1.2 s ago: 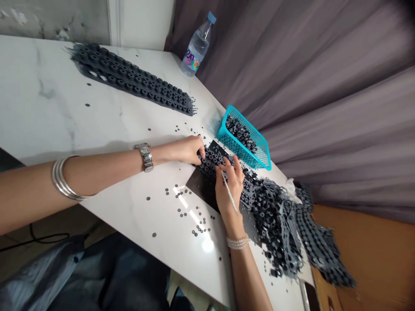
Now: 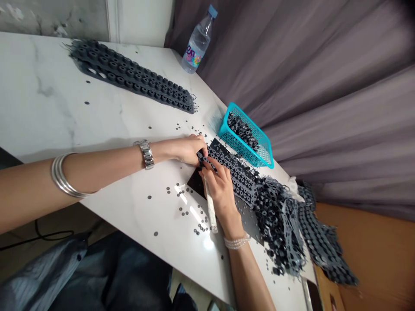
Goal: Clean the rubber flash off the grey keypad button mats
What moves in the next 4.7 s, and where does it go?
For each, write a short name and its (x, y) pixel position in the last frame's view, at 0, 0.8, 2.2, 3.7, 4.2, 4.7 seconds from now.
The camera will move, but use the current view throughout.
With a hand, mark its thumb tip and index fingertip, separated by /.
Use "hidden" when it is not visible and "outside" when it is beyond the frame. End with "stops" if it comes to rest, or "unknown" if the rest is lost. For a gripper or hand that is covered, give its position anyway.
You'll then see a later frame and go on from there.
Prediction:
white pen-shaped trimming tool: (211, 207) (209, 205) (224, 196) (218, 204) (208, 197) (221, 195)
left hand: (198, 164)/(205, 158) (198, 164)/(205, 158) (199, 165)/(206, 157) (200, 166)/(206, 158) (200, 166)/(206, 157) (199, 161)/(214, 155)
right hand: (204, 173)/(200, 172) (205, 172)/(200, 172) (214, 170)/(211, 169) (205, 174)/(202, 172) (209, 167)/(203, 166) (206, 171)/(203, 170)

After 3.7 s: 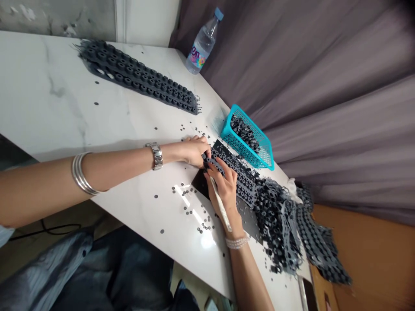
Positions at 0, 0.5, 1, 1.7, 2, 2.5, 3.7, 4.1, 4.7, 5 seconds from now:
grey rubber keypad button mat: (233, 175) (236, 178) (237, 176) (232, 173) (234, 173) (225, 168) (231, 173) (226, 169) (235, 173) (234, 173)
white pen-shaped trimming tool: (220, 204) (211, 197) (224, 195) (225, 197) (220, 196) (225, 189) (220, 195) (233, 183) (225, 184) (222, 185)
left hand: (203, 167)/(209, 159) (203, 167)/(209, 158) (203, 162)/(218, 157) (204, 185)/(201, 168) (203, 185)/(201, 169) (203, 183)/(203, 168) (202, 183)/(200, 169) (200, 182)/(200, 169) (204, 176)/(202, 161) (203, 178)/(201, 161)
right hand: (208, 174)/(205, 173) (212, 168)/(206, 166) (210, 172)/(207, 170) (210, 172)/(206, 170) (207, 172)/(205, 170) (224, 165)/(217, 163) (203, 170)/(199, 167) (220, 159)/(218, 155) (207, 163)/(204, 159) (206, 164)/(202, 159)

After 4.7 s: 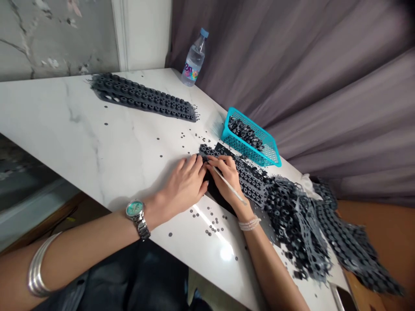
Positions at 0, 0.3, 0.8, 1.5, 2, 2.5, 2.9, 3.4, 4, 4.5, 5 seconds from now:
grey rubber keypad button mat: (238, 173) (237, 172) (236, 172) (236, 173) (239, 173) (238, 173) (224, 167) (235, 171) (221, 164) (234, 172) (240, 174)
white pen-shaped trimming tool: (230, 185) (226, 186) (226, 187) (224, 190) (228, 188) (222, 193) (238, 179) (224, 181) (235, 165) (298, 196) (309, 206)
left hand: (207, 179)/(205, 165) (207, 181)/(203, 165) (207, 181)/(203, 166) (206, 181)/(204, 165) (206, 181)/(204, 164) (206, 181)/(203, 166) (206, 182)/(204, 164) (205, 181)/(203, 166) (206, 182)/(204, 165) (200, 167)/(206, 157) (206, 148)/(206, 146)
right hand: (209, 166)/(206, 163) (208, 167)/(204, 163) (209, 168)/(204, 163) (208, 167)/(203, 164) (212, 168)/(209, 164) (208, 169)/(203, 167) (226, 159)/(223, 156) (205, 164)/(201, 159) (224, 149)/(220, 150) (282, 173)/(277, 179) (297, 185)/(289, 192)

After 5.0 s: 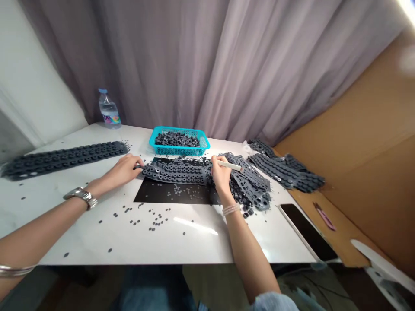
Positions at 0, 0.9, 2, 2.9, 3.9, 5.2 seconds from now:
grey rubber keypad button mat: (176, 172) (179, 136) (168, 144) (149, 182) (141, 181) (142, 179)
white pen-shaped trimming tool: (228, 165) (219, 170) (222, 164) (217, 170) (208, 177) (213, 172)
left hand: (141, 169)/(144, 167) (176, 94)/(180, 90) (139, 123)/(147, 108) (111, 175)/(117, 166) (181, 188)/(184, 189) (174, 170)/(175, 168)
right hand: (213, 156)/(214, 163) (201, 157)/(201, 163) (199, 157)/(202, 164) (199, 164)/(203, 170) (187, 178)/(192, 184) (192, 171)/(197, 177)

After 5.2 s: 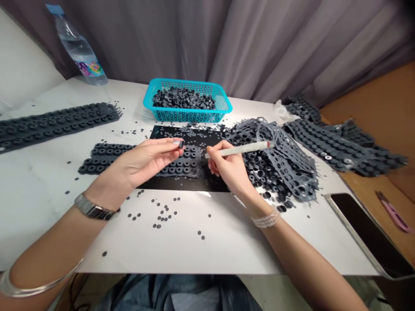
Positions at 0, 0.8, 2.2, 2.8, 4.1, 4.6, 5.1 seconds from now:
grey rubber keypad button mat: (137, 159) (137, 159) (137, 159) (137, 159) (137, 159) (137, 159) (146, 160)
white pen-shaped trimming tool: (240, 149) (237, 147) (241, 147) (229, 151) (234, 148) (233, 150) (226, 152)
small dark rubber buttons: (181, 144) (173, 147) (173, 151) (173, 156) (174, 154) (164, 157) (174, 160)
left hand: (179, 145)/(181, 142) (169, 142)/(172, 137) (180, 143)/(181, 141) (180, 148)/(185, 145) (181, 151)/(183, 148) (174, 142)/(171, 146) (195, 166)/(200, 161)
right hand: (206, 147)/(214, 156) (208, 145)/(212, 156) (212, 146)/(214, 157) (203, 152)/(205, 162) (210, 151)/(210, 161) (207, 150)/(207, 160) (202, 155)/(204, 165)

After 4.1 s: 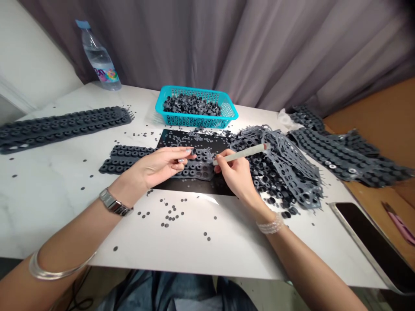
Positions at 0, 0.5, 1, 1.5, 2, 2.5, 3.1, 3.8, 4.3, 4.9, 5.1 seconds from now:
grey rubber keypad button mat: (150, 160) (150, 160) (158, 162) stops
white pen-shaped trimming tool: (241, 154) (240, 156) (233, 158) (227, 159) (231, 157) (234, 156) (227, 156) (227, 156) (237, 153) (229, 157) (225, 158)
small dark rubber buttons: (184, 157) (175, 160) (184, 163) (191, 166) hidden hidden (189, 164) (182, 161) (189, 166) (183, 162) (181, 160)
left hand: (190, 155)/(192, 152) (184, 146)/(182, 150) (203, 169)/(207, 166) (200, 168)/(203, 172) (199, 166)/(200, 169) (198, 167)/(200, 169) (199, 166)/(199, 169) (199, 164)/(197, 166) (199, 168)/(199, 166) (196, 170)/(199, 168) (197, 168)/(199, 170)
right hand: (218, 156)/(217, 165) (215, 155)/(215, 165) (210, 160)/(212, 169) (209, 162)/(210, 172) (209, 160)/(209, 170) (210, 161)/(210, 170) (209, 162)/(209, 171) (209, 160)/(208, 168) (215, 156)/(214, 164) (208, 161)/(207, 170) (206, 162)/(206, 170)

